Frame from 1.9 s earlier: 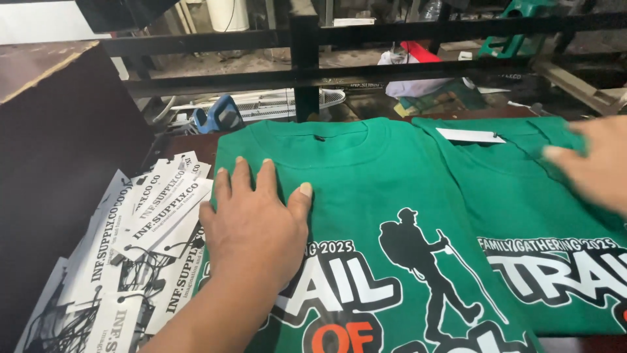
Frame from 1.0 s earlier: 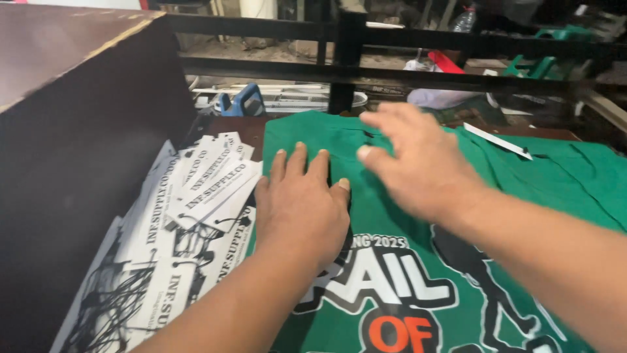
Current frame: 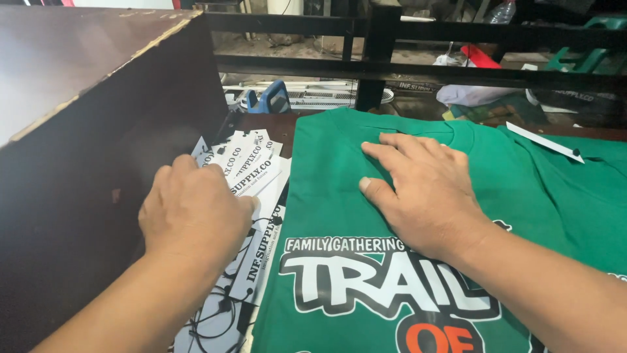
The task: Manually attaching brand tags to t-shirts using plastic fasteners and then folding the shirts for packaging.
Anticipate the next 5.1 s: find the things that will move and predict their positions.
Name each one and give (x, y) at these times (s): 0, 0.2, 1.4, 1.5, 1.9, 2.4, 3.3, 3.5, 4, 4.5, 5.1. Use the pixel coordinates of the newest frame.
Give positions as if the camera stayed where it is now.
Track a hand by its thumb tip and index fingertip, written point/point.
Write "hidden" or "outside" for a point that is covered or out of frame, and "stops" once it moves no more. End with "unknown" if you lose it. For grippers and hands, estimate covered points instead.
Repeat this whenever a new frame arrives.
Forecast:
white paper hang tag with black string: (245, 182) (236, 178) (231, 126) (246, 118) (270, 101) (253, 211) (258, 202) hidden hidden hidden (283, 161)
left hand: (253, 199)/(215, 190) (245, 194)/(217, 182) (220, 138)/(235, 147) (177, 130)/(210, 160) (237, 178)/(234, 182) (232, 140)/(222, 125) (255, 147)/(242, 134) (256, 177)/(273, 162) (397, 160)/(396, 163) (375, 127)/(379, 128) (381, 123)/(386, 129)
right hand: (367, 179)/(365, 149) (367, 179)/(365, 149) (227, 204)/(229, 207) (213, 178)/(221, 181) (243, 139)/(238, 153) (262, 175)/(258, 184) (320, 161)/(308, 164) (348, 160)/(334, 154) (403, 150)/(404, 144) (435, 134)/(428, 125) (411, 126)/(410, 132)

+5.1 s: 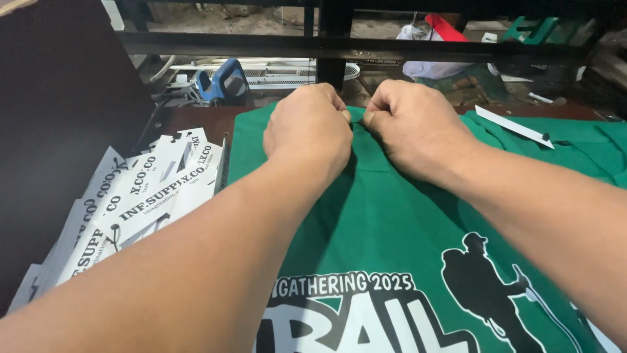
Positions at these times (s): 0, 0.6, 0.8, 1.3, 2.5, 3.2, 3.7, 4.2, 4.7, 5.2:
left hand: (336, 116)/(343, 122) (342, 121)/(340, 125) (343, 117)/(341, 125) (341, 118)/(338, 127) (350, 118)/(353, 123) (333, 98)/(340, 108) (329, 96)/(336, 106) (332, 101)/(339, 110) stops
right hand: (372, 117)/(371, 124) (385, 136)/(376, 133) (376, 134)/(369, 133) (365, 132)/(368, 135) (373, 123)/(367, 129) (372, 119)/(365, 122) stops

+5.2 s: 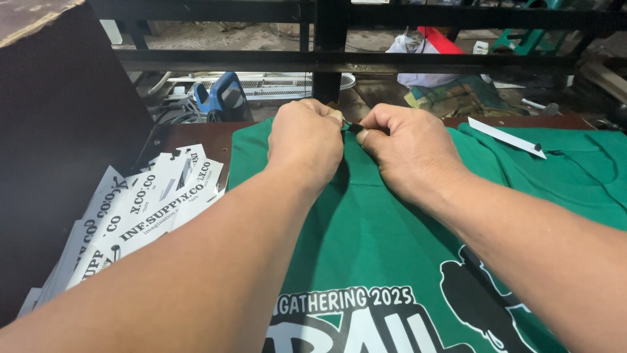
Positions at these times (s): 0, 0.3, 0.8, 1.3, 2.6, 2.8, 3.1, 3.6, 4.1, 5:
left hand: (328, 118)/(336, 125) (327, 118)/(336, 126) (329, 120)/(342, 129) (327, 120)/(340, 131) (330, 132)/(342, 137) (330, 134)/(343, 141) (335, 132)/(345, 137) (330, 142)/(342, 140) (340, 144)/(343, 144) (340, 132)/(346, 134)
right hand: (367, 133)/(355, 141) (366, 135)/(357, 143) (364, 132)/(357, 142) (365, 132)/(358, 143) (367, 133)/(358, 141) (366, 135)/(359, 143) (367, 136)/(360, 145) (371, 141)/(362, 137) (378, 137)/(370, 142) (376, 135)/(369, 142)

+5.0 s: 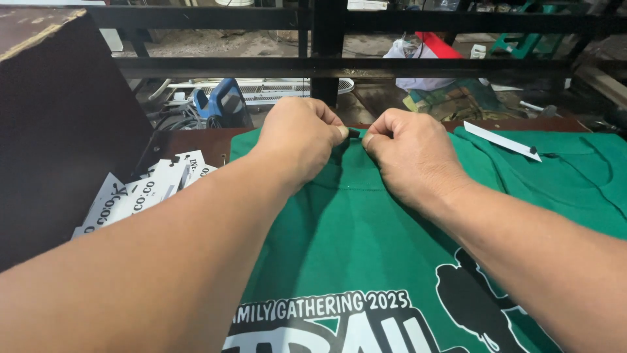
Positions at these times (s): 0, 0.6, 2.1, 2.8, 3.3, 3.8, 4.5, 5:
left hand: (337, 137)/(343, 139) (345, 131)/(351, 139) (295, 112)/(315, 106) (315, 146)/(310, 134) (318, 131)/(321, 127) (310, 136)/(313, 140) (323, 125)/(328, 130) (329, 129)/(333, 130)

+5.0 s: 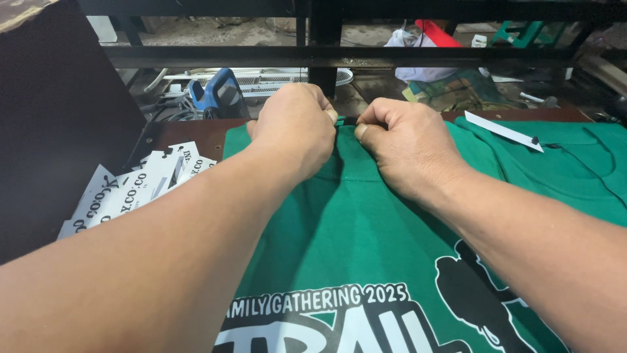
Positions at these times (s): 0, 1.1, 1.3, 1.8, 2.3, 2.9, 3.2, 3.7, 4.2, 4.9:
left hand: (326, 119)/(331, 120) (330, 101)/(340, 112) (338, 116)/(346, 122) (325, 122)/(334, 121) (331, 122)/(334, 128) (334, 108)/(337, 120) (340, 110)/(342, 119) (335, 121)/(347, 125) (332, 131)/(333, 133) (326, 113)/(335, 121)

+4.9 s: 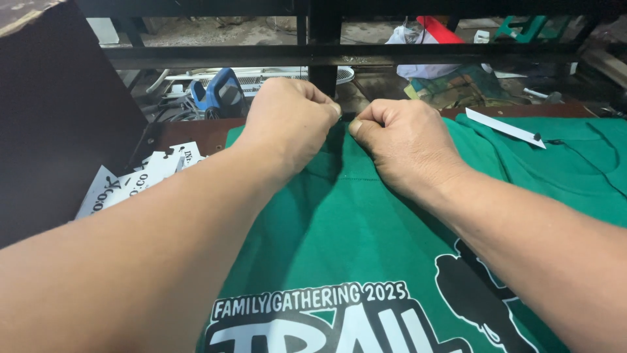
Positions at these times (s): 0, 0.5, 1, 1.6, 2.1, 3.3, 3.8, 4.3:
left hand: (325, 112)/(335, 120) (330, 115)/(336, 121) (337, 109)/(340, 118) (333, 119)/(332, 124) (334, 130)/(328, 137) (325, 116)/(335, 119) (337, 113)/(342, 120) (334, 119)/(339, 123)

